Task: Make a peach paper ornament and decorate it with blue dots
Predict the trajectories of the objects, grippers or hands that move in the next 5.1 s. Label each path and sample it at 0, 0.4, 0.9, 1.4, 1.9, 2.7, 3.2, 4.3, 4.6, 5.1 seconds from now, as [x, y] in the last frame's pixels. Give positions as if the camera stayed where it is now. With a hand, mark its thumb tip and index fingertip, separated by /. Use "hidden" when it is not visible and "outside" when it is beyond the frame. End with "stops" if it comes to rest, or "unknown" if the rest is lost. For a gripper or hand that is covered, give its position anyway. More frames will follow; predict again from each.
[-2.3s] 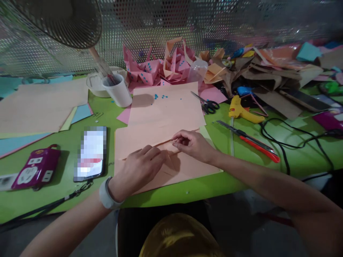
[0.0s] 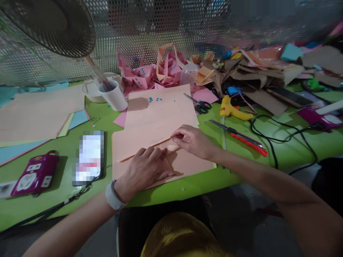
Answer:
folded peach paper ornament: [167, 146] [166, 149] [169, 149] [168, 151] [170, 152] [170, 152] [167, 153] [158, 155] stops
left hand: [173, 174]/[165, 153] [176, 176]/[164, 157] [177, 180]/[167, 153] [174, 176]/[166, 154] [179, 155]/[164, 165] [172, 159]/[157, 170] [154, 154]/[156, 148] [161, 187]/[158, 146] [153, 165]/[157, 145] [154, 163]/[157, 145]
right hand: [172, 141]/[170, 140] [174, 173]/[169, 151] [182, 147]/[188, 147] [174, 154]/[185, 154] [175, 154]/[187, 153] [179, 156]/[189, 152] [182, 157]/[190, 153] [162, 163]/[162, 163] [159, 157]/[163, 156] [159, 165]/[160, 160]

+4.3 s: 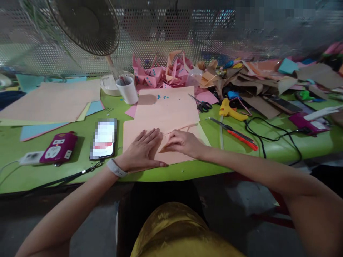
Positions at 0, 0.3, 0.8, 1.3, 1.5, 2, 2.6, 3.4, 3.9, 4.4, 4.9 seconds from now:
left hand: [164, 167]/[163, 134] [159, 149]/[163, 134] [159, 147]/[163, 133] [158, 149]/[164, 135] [157, 151]/[163, 142] [159, 145]/[162, 143] [162, 151]/[163, 147] [167, 163]/[167, 141] [168, 166]/[168, 142] stops
right hand: [167, 147]/[166, 148] [163, 143]/[167, 143] [164, 149]/[164, 146] [162, 151]/[165, 143] [165, 147]/[163, 140] [170, 142]/[165, 140] [175, 152]/[165, 145] [176, 145]/[170, 141] [177, 145]/[169, 141] [176, 145]/[169, 141] [171, 144]/[180, 148]

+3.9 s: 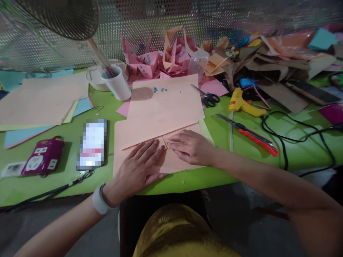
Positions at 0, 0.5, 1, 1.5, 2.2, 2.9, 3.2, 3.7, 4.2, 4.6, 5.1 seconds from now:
folded peach paper ornament: [163, 142] [163, 142] [163, 142] [161, 143] [159, 147] [162, 144] [161, 146] [160, 147] [162, 140] [164, 143] [168, 153]
left hand: [165, 176]/[165, 147] [166, 177]/[165, 148] [166, 177]/[164, 148] [167, 179]/[164, 149] [143, 182]/[145, 157] [169, 154]/[153, 164] [163, 157]/[144, 167] [151, 161]/[132, 173] [155, 141]/[155, 134] [159, 144]/[159, 142] [164, 152]/[167, 146]
right hand: [175, 151]/[166, 146] [175, 151]/[167, 146] [168, 151]/[179, 155] [161, 153]/[174, 155] [163, 155]/[174, 156] [165, 155]/[173, 156] [162, 158]/[174, 156] [165, 155]/[175, 157] [175, 145]/[172, 145] [180, 144]/[181, 144] [182, 143]/[179, 143]

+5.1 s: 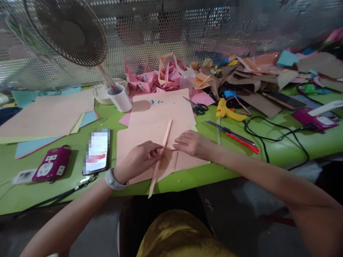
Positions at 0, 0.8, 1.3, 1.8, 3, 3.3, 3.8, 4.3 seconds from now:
folded peach paper ornament: [166, 156] [175, 153] stops
left hand: [162, 155]/[164, 149] [172, 164]/[175, 148] [173, 160]/[176, 149] [177, 165]/[179, 146] [179, 163]/[177, 144] stops
right hand: [177, 146]/[175, 147] [180, 143]/[178, 143] [176, 138]/[178, 141] [176, 137]/[179, 138] [177, 136]/[178, 134] [177, 136]/[177, 135] [179, 141]/[181, 139] [182, 140]/[181, 136]

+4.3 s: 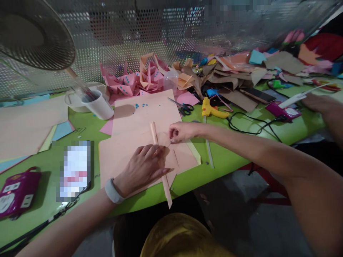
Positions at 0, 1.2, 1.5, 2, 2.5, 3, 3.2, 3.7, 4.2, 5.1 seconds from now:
left hand: [171, 172]/[168, 152] [173, 148]/[160, 154] [173, 148]/[159, 155] [169, 152]/[154, 157] [162, 152]/[155, 157] [166, 153]/[155, 160] [166, 153]/[157, 161] [167, 153]/[158, 161] [162, 171]/[167, 157] [160, 175]/[163, 162]
right hand: [172, 144]/[170, 140] [170, 146]/[171, 143] [170, 146]/[171, 142] [169, 147]/[171, 143] [171, 146]/[172, 143] [170, 148]/[172, 143] [170, 148]/[173, 143] [169, 149]/[173, 143] [170, 157]/[176, 149] [166, 158]/[163, 149]

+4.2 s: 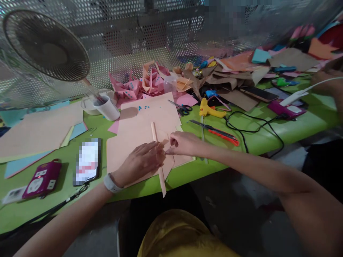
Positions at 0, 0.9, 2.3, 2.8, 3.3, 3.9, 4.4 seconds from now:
folded peach paper ornament: [165, 153] [161, 156] [154, 151] stops
left hand: [159, 164]/[163, 152] [157, 169]/[160, 157] [148, 159]/[152, 157] [149, 159]/[151, 156] [149, 158]/[152, 156] [151, 158]/[153, 152] [153, 157]/[157, 149]
right hand: [166, 153]/[172, 145] [163, 154]/[161, 146] [159, 148]/[157, 151] [158, 147]/[159, 149] [161, 149]/[162, 152] [162, 149]/[162, 152] [163, 153]/[163, 153]

